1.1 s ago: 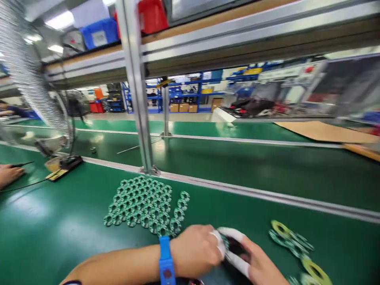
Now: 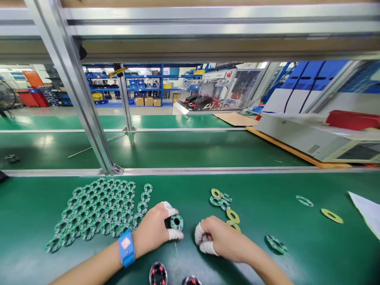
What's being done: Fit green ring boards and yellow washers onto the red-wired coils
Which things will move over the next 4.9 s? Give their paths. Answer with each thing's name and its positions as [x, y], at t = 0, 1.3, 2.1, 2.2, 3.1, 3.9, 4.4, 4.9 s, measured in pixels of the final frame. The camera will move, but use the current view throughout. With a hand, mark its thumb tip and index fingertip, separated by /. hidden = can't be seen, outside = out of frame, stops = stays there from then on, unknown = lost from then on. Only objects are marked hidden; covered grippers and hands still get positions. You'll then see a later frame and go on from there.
red-wired coil with green ring board: [176, 222] [58, 165] stops
green ring board: hidden hidden hidden hidden hidden hidden [203, 204] [186, 209]
left hand: [181, 240]/[179, 216] [169, 202]/[169, 188] [181, 239]/[180, 198] [184, 237]/[180, 196] [181, 226]/[187, 220] [168, 225]/[182, 202] [179, 206]/[184, 197] [183, 208]/[182, 217]
right hand: [207, 251]/[199, 256] outside/[200, 274] [196, 226]/[192, 198] [195, 224]/[190, 196] [191, 222]/[185, 222] [218, 194]/[216, 186] [201, 202]/[194, 192] [190, 210]/[188, 196]

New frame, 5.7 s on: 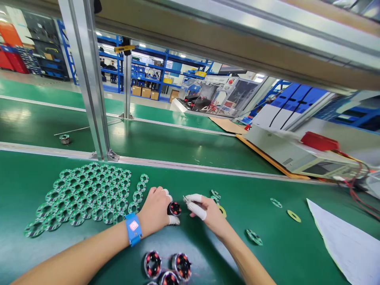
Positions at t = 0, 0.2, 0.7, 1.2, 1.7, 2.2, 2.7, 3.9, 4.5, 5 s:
black coil with red wire: [175, 209] [175, 207] [176, 204] [176, 205] [179, 202] [186, 200] [187, 202] [187, 202] [172, 204] [162, 203]
green ring board: [186, 200] [179, 204] [179, 202] [178, 203] [182, 200] [188, 198] [189, 200] [189, 201] [172, 201] [162, 202]
left hand: [179, 223]/[170, 207] [181, 220]/[169, 209] [183, 216]/[169, 209] [182, 216]/[169, 209] [180, 213]/[169, 209] [179, 216]/[169, 210] [176, 215]/[169, 210] [176, 217]/[170, 212] [183, 228]/[171, 210] [187, 217]/[179, 212]
right hand: [186, 204]/[181, 203] [179, 213]/[175, 206] [179, 213]/[175, 202] [177, 211]/[174, 202] [176, 213]/[174, 202] [176, 213]/[174, 201] [177, 213]/[175, 205] [177, 218]/[177, 215] [184, 203]/[182, 206] [183, 207]/[184, 214]

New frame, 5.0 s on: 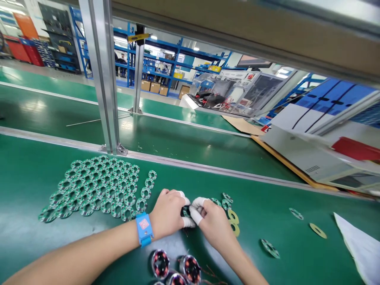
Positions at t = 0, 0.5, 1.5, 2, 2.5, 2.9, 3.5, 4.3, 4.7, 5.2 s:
black coil with red wire: [186, 212] [170, 214] [214, 243] [150, 142] [140, 141] stops
black coil with red wire: [191, 268] [191, 268] hidden hidden [183, 211] [180, 212] [183, 211] [184, 211] [180, 210] [183, 213]
green ring board: [187, 211] [171, 213] [216, 241] [151, 140] [140, 139] stops
green ring board: [216, 203] [216, 203] [216, 203] [216, 203] [216, 203] [216, 203] [215, 204] [200, 201] [190, 205] [198, 208]
left hand: [196, 220]/[188, 213] [195, 224]/[188, 210] [187, 226]/[183, 222] [157, 143]/[152, 136] [174, 224]/[186, 199] [181, 224]/[185, 212] [176, 218]/[186, 207] [195, 226]/[180, 205] [185, 228]/[177, 209] [185, 203]/[179, 205]
right hand: [193, 209]/[193, 215] [193, 206]/[192, 210] [201, 226]/[198, 221] unknown

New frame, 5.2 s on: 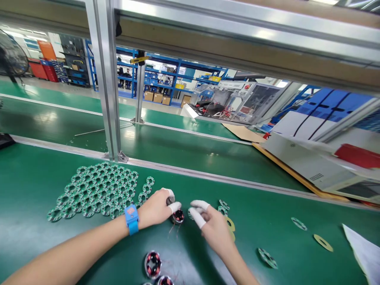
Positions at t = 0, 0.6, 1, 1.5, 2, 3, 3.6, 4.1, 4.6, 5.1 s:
green ring board: [192, 214] [193, 214] [193, 214] [193, 214] [193, 215] [182, 218] stops
left hand: [180, 208]/[175, 210] [176, 210]/[176, 217] [175, 212]/[177, 218] [178, 209]/[178, 212] [182, 233]/[176, 218] [186, 230]/[175, 220] [184, 233]/[175, 220] [186, 229]/[175, 219] [186, 230]/[175, 219] [186, 227]/[175, 220]
right hand: [190, 210]/[189, 206] [183, 213]/[182, 216] [184, 216]/[184, 220] [198, 213]/[194, 206] [197, 220]/[195, 210] [186, 224]/[181, 212] [186, 224]/[180, 213] [183, 223]/[179, 213] [183, 224]/[179, 211] [182, 226]/[177, 216]

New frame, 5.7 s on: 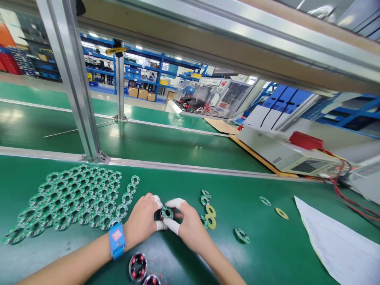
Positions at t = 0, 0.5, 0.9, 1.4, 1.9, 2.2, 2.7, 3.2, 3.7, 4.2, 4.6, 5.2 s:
left hand: [169, 221]/[160, 216] [169, 220]/[162, 218] [168, 221]/[164, 221] [166, 220]/[164, 220] [164, 222]/[164, 218] [169, 223]/[165, 218] [173, 224]/[163, 217] [172, 224]/[164, 218] [172, 226]/[165, 223] [172, 228]/[168, 223] [171, 226]/[167, 225] [169, 224]/[167, 223]

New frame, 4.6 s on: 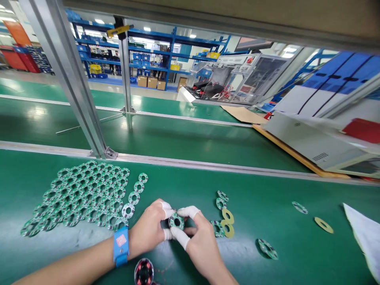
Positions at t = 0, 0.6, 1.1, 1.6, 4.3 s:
left hand: [181, 230]/[176, 229] [179, 227]/[177, 226] [177, 229]/[177, 228] [178, 229]/[177, 226] [174, 252]/[169, 231]
right hand: [176, 226]/[176, 215] [176, 225]/[176, 214] [175, 225]/[175, 215] [178, 227]/[175, 212] [169, 238]/[167, 226]

